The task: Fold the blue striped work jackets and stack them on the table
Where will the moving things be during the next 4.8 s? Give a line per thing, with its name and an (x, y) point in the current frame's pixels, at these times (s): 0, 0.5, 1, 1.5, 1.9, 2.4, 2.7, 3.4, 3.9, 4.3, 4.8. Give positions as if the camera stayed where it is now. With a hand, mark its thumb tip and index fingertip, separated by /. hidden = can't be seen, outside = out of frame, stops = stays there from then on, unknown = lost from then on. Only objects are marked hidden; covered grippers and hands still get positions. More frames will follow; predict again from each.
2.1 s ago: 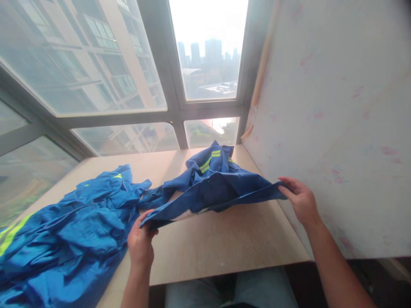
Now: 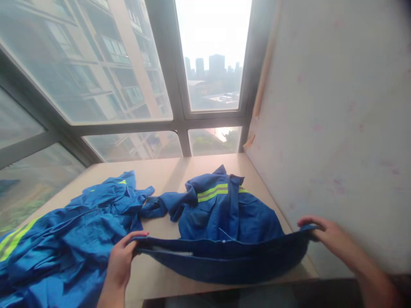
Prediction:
blue work jacket with yellow stripes: (225, 224) (216, 199) (205, 171) (214, 211) (216, 216) (211, 217) (211, 217) (211, 217) (210, 216) (211, 219) (211, 219)

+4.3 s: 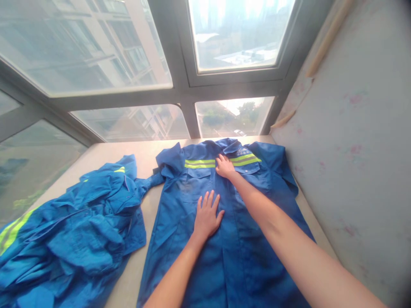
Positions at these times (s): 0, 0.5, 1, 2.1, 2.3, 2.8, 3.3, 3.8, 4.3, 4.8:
blue work jacket with yellow stripes: (222, 218) (222, 218) (222, 219) (226, 223) (225, 224) (223, 222) (224, 225) (215, 234) (212, 223) (217, 215)
left hand: (222, 211)/(220, 196) (222, 210)/(220, 195) (221, 210)/(220, 196) (220, 209)/(220, 195) (220, 209)/(220, 195) (220, 209)/(220, 195) (220, 208)/(219, 195) (213, 206)/(213, 194) (228, 179)/(226, 180) (239, 154)/(234, 150)
right hand: (218, 167)/(217, 159) (257, 178)/(252, 176) (250, 158)/(246, 153) (285, 150)/(280, 148) (273, 174)/(266, 168) (285, 172)/(286, 171) (304, 128)/(315, 121) outside unknown

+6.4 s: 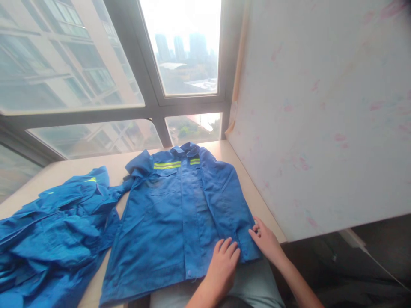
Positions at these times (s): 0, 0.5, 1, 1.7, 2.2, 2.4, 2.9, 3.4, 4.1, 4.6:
blue work jacket with yellow stripes: (183, 212) (186, 212) (186, 212) (186, 212) (189, 202) (189, 203) (187, 202) (187, 200) stops
left hand: (239, 264)/(242, 252) (242, 273)/(245, 260) (201, 224)/(206, 216) (187, 184)/(187, 182) (178, 152)/(174, 150) (175, 164)/(173, 164) (173, 165)/(173, 162) (173, 150)/(172, 152) (173, 147)/(174, 146) (173, 144)/(175, 142)
right hand: (252, 229)/(251, 217) (255, 238)/(250, 228) (232, 220)/(228, 212) (228, 198)/(228, 197) (217, 172)/(217, 175) (207, 147)/(206, 147) (190, 150)/(191, 153) (195, 146)/(194, 145) (198, 147)/(199, 146) (198, 145)/(199, 143)

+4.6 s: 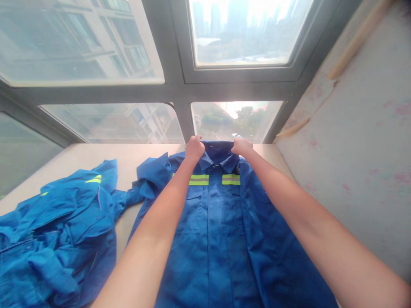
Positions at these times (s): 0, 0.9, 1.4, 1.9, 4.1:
blue work jacket with yellow stripes: (211, 233) (211, 236) (217, 238) (216, 248) (214, 265)
left hand: (198, 143)/(201, 138) (202, 184)/(201, 176) (145, 191)/(138, 185) (40, 151)/(49, 159) unknown
right hand: (233, 149)/(235, 145) (213, 170)/(212, 161) (227, 227)/(219, 211) (225, 226)/(219, 211) outside

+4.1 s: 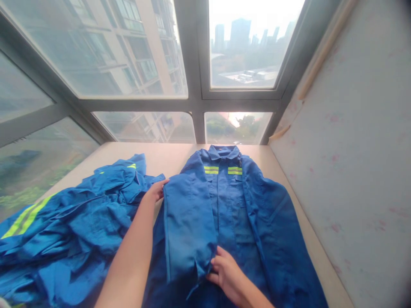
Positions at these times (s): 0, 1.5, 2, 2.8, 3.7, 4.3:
blue work jacket with yellow stripes: (222, 222) (223, 233) (220, 227) (220, 223) (220, 218) (219, 216)
right hand: (210, 262)/(205, 248) (197, 300)/(198, 287) (240, 232)/(234, 223) (222, 194)/(221, 190) (189, 164)/(189, 163) (211, 166)/(209, 162)

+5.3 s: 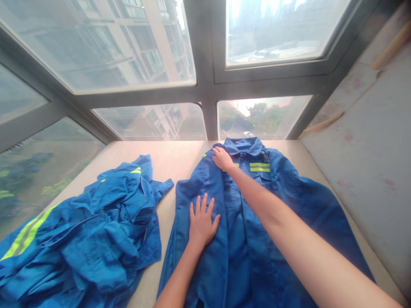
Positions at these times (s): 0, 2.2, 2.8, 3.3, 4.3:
left hand: (217, 215)/(215, 199) (283, 151)/(279, 142) (330, 284)/(326, 254) outside/(181, 298) outside/(171, 307)
right hand: (215, 159)/(212, 151) (311, 199)/(308, 188) (316, 207)/(315, 195) outside outside

